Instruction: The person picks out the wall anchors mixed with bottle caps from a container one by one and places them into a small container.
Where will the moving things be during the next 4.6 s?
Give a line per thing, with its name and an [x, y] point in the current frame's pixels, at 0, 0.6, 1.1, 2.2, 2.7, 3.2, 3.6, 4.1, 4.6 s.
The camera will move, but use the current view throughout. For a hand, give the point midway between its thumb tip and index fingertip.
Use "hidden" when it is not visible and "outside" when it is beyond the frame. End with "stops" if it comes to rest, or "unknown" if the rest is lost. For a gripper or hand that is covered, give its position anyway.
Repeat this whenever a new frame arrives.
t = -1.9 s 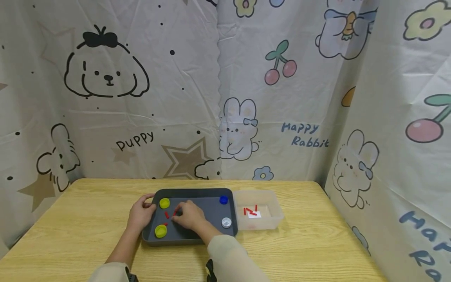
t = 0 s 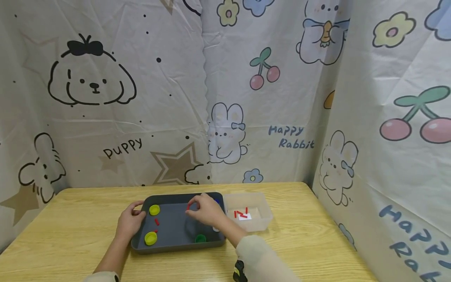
red wall anchor: [189, 207] [197, 205] [207, 202] [234, 199] [247, 200] [257, 201] [258, 201] [257, 201] [251, 215]
right hand: [188, 207] [196, 204] [206, 202] [233, 199] [245, 200] [255, 201] stops

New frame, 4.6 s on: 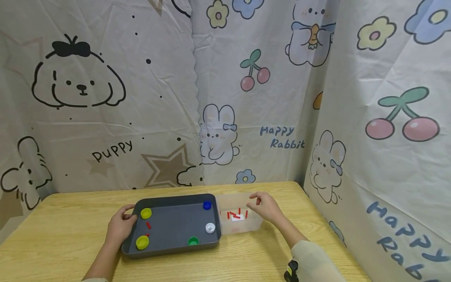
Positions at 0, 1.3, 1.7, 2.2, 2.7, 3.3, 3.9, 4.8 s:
right hand: [247, 199] [225, 192] [213, 194] [199, 197] [186, 203] [170, 213] [159, 224] [152, 232]

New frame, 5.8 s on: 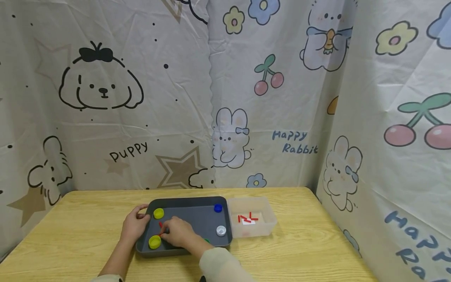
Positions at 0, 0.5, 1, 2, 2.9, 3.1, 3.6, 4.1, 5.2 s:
red wall anchor: [161, 234] [162, 233] [175, 229] [198, 213] [221, 206] [225, 205] [236, 206] [243, 208] [243, 217]
right hand: [163, 233] [170, 231] [180, 226] [202, 211] [225, 204] [229, 204] [240, 205] [246, 208] [247, 208]

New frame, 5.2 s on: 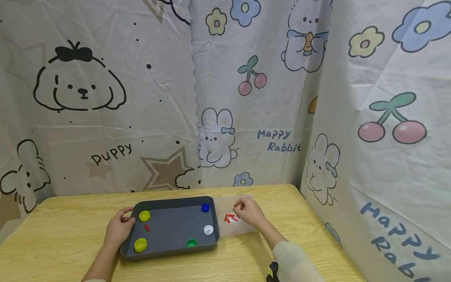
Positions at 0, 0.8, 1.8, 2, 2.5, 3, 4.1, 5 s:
right hand: [234, 206] [224, 200] [198, 201] [193, 202] [181, 208] [169, 215] [152, 227] [148, 229]

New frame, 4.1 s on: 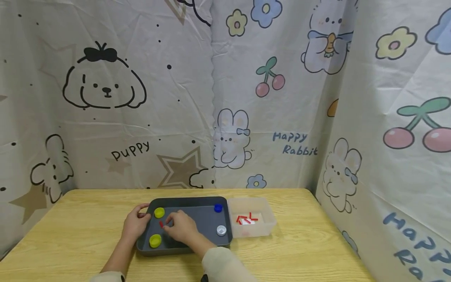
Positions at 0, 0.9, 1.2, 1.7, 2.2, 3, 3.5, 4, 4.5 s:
red wall anchor: [161, 224] [162, 225] [162, 225] [162, 224] [163, 223] [178, 215] [184, 210] [190, 206] [201, 204]
right hand: [166, 224] [163, 226] [165, 225] [166, 224] [169, 221] [182, 215] [189, 210] [194, 207] [205, 205]

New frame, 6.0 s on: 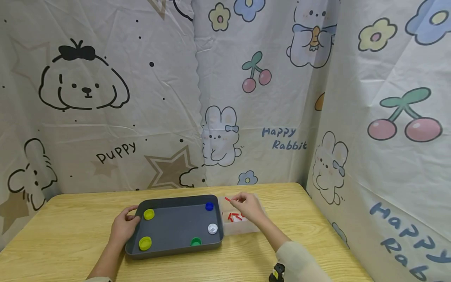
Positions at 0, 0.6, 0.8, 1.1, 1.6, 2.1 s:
red wall anchor: [228, 199] [245, 199] [248, 197] [250, 197] [251, 196] [250, 212]
right hand: [231, 200] [247, 199] [250, 199] stops

